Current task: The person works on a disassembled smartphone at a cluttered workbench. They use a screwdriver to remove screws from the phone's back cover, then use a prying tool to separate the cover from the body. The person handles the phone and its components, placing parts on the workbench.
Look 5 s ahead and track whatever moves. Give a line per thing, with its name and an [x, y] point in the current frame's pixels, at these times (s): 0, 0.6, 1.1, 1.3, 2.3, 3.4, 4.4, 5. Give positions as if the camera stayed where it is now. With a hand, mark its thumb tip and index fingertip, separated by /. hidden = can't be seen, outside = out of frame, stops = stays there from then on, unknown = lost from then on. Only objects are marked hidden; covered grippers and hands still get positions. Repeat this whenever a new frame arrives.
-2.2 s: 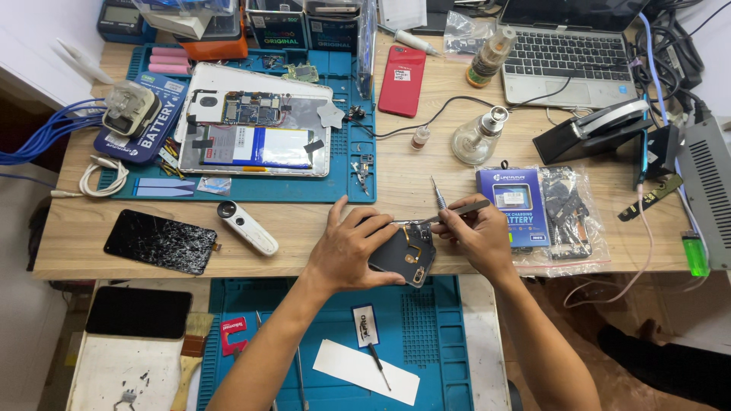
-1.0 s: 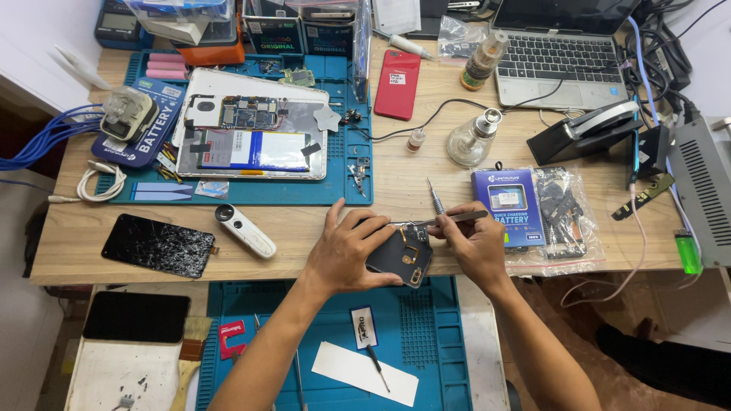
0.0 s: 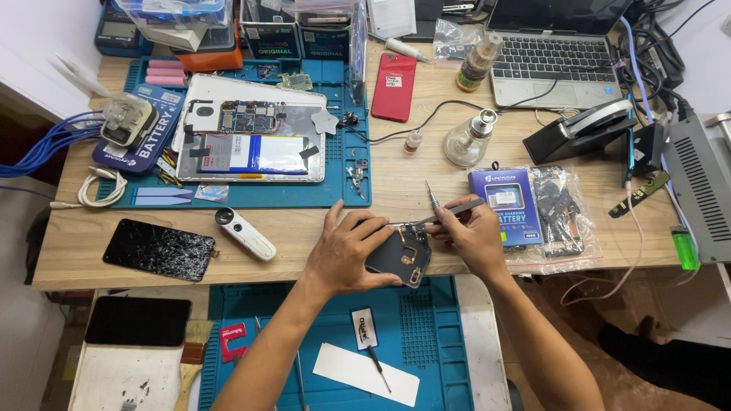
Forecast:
metal tweezers: [452, 211] [451, 213] [448, 209] [447, 207] [451, 213] [455, 221] [453, 216] [452, 186]
right hand: [438, 209]/[444, 208] [437, 211]/[444, 210] [437, 205]/[441, 204] [435, 204]/[439, 204] [437, 210]/[441, 211] [436, 220]/[440, 221] [435, 214]/[438, 215] [437, 183]/[442, 185]

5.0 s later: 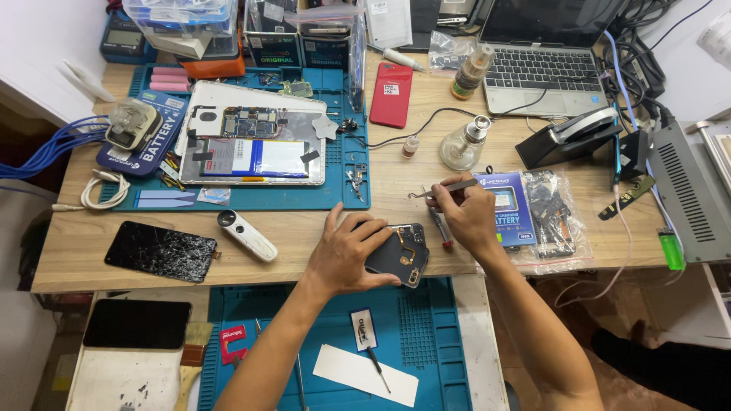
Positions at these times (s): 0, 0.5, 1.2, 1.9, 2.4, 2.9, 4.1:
metal tweezers: [449, 188] [443, 193] [449, 195] [458, 193] [475, 191] [435, 205] [379, 229]
tiny phone component: [413, 195] [409, 192] [414, 200] [415, 192] [399, 182] [384, 172] [384, 172]
left hand: [401, 282]/[392, 231] [402, 282]/[392, 231] [402, 282]/[391, 233] [418, 203]/[408, 167] [406, 202]/[408, 175] [409, 218]/[415, 193] [372, 256]/[347, 249]
right hand: [434, 186]/[440, 187] [437, 192]/[431, 185] [448, 188]/[439, 188] [463, 189]/[453, 185] [479, 186]/[468, 185] [428, 202]/[423, 197] [406, 232]/[403, 230]

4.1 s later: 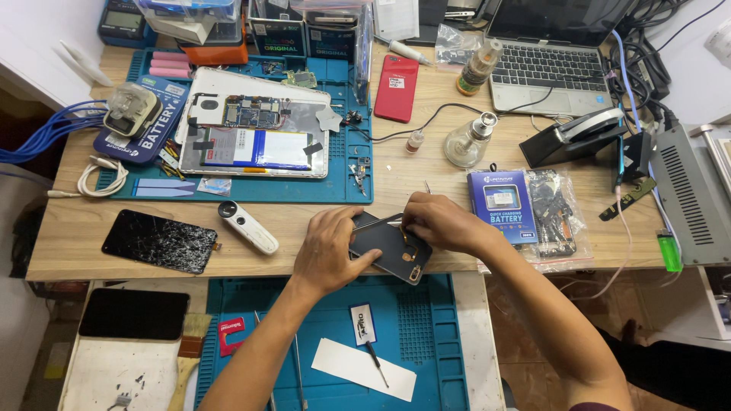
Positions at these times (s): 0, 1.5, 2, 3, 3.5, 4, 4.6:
dark phone back cover: [391, 249] [389, 249] [375, 248] [373, 246] [372, 235] [397, 189] [406, 199]
metal tweezers: [383, 224] [383, 234] [322, 211] [313, 209] [305, 194] [355, 144] [414, 196]
tiny phone component: [388, 167] [388, 167] [388, 167] [391, 161] [413, 148] hidden hidden
left hand: [376, 251]/[351, 243] [376, 252]/[351, 246] [344, 224]/[333, 215] [339, 220]/[325, 227] [339, 209]/[328, 209] [358, 171]/[350, 175] [391, 180]/[369, 202]
right hand: [410, 228]/[407, 226] [404, 287]/[413, 222] [409, 248]/[408, 207] [393, 166]/[388, 160] [413, 158]/[413, 154] [444, 219]/[442, 214] [413, 188]/[413, 182]

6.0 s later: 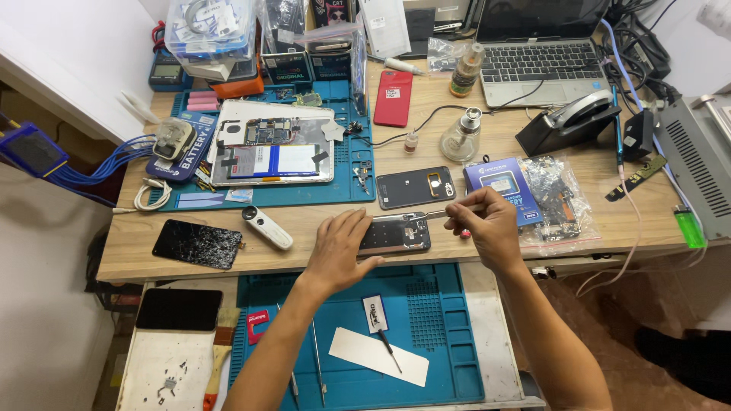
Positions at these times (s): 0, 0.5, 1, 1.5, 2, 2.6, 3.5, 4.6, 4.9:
black smartphone body: [388, 234] [387, 236] [387, 247] [389, 253] [386, 247] [404, 237] [416, 216] [374, 120] [372, 124]
metal tweezers: [448, 212] [408, 308] stops
left hand: [383, 260]/[372, 218] [386, 268]/[368, 223] [395, 275]/[366, 243] [397, 283]/[385, 269] [410, 285]/[398, 264] [402, 257]/[390, 225] [404, 225]/[382, 183] outside outside
right hand: [447, 206]/[457, 202] [420, 309]/[414, 305] [401, 293]/[402, 272] [399, 276]/[403, 250] [398, 280]/[398, 243] [418, 245]/[400, 226] [430, 219]/[412, 191] [418, 111]/[402, 78] [423, 113]/[399, 83]

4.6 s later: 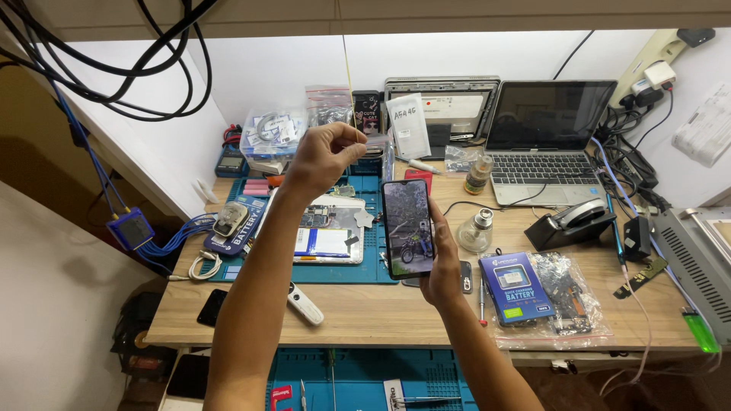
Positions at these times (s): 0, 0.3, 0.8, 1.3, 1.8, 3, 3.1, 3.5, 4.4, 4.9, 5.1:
black smartphone body: [408, 228] [406, 231] [412, 233] [408, 233] [403, 234] [400, 236] [400, 236] [400, 234] [413, 225] [412, 209] [413, 204]
ejector pin on a hanging string: [355, 137] [336, 122] [296, 101] [381, 186] [375, 197] [375, 195] [375, 195] [375, 193] [385, 190] [385, 167] [383, 162]
left hand: [365, 145]/[369, 137] [342, 128]/[347, 124] [297, 109]/[291, 101] [379, 190]/[390, 187] [373, 202]/[374, 196] [377, 204]/[380, 197] [376, 204]/[380, 197] [377, 201]/[378, 193] [386, 190]/[387, 183] [390, 169]/[381, 163] [387, 164]/[378, 164]
right hand: [442, 224]/[429, 196] [446, 225]/[426, 198] [460, 228]/[425, 207] [443, 224]/[398, 213] [438, 230]/[393, 219] [435, 233]/[394, 219] [434, 233]/[394, 219] [431, 233]/[408, 210] [416, 227]/[441, 193] [413, 213]/[444, 180] [421, 205]/[445, 174]

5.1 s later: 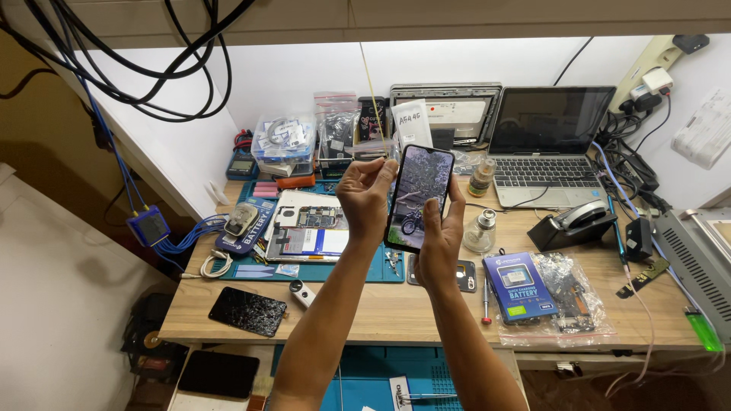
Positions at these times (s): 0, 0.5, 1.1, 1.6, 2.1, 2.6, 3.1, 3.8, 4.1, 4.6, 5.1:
black smartphone body: [419, 199] [420, 199] [451, 312] [458, 329] [458, 317] [457, 313] [462, 318] [463, 320] [462, 318] [469, 317] [475, 321]
ejector pin on a hanging string: [391, 161] [376, 148] hidden hidden hidden hidden hidden hidden hidden hidden hidden
SIM card tray: hidden hidden hidden hidden hidden [430, 291] [438, 289] [435, 289] [434, 289] [432, 283] [433, 277]
left hand: [395, 163]/[386, 162] [379, 149]/[372, 146] [405, 268]/[405, 254] [432, 305]/[422, 303] [430, 297]/[424, 296] [427, 297]/[421, 294] [440, 295]/[440, 282] [435, 294]/[434, 289] [434, 293]/[432, 289] [429, 288]/[427, 282] [428, 278]/[427, 272]
right hand: [427, 199]/[450, 170] [448, 199]/[458, 179] [489, 308]/[471, 284] [494, 321]/[477, 298] [482, 315]/[471, 290] [483, 307]/[469, 287] [498, 313]/[480, 291] [498, 314]/[480, 295] [499, 313]/[480, 292] [504, 312]/[487, 290] [512, 316]/[493, 298]

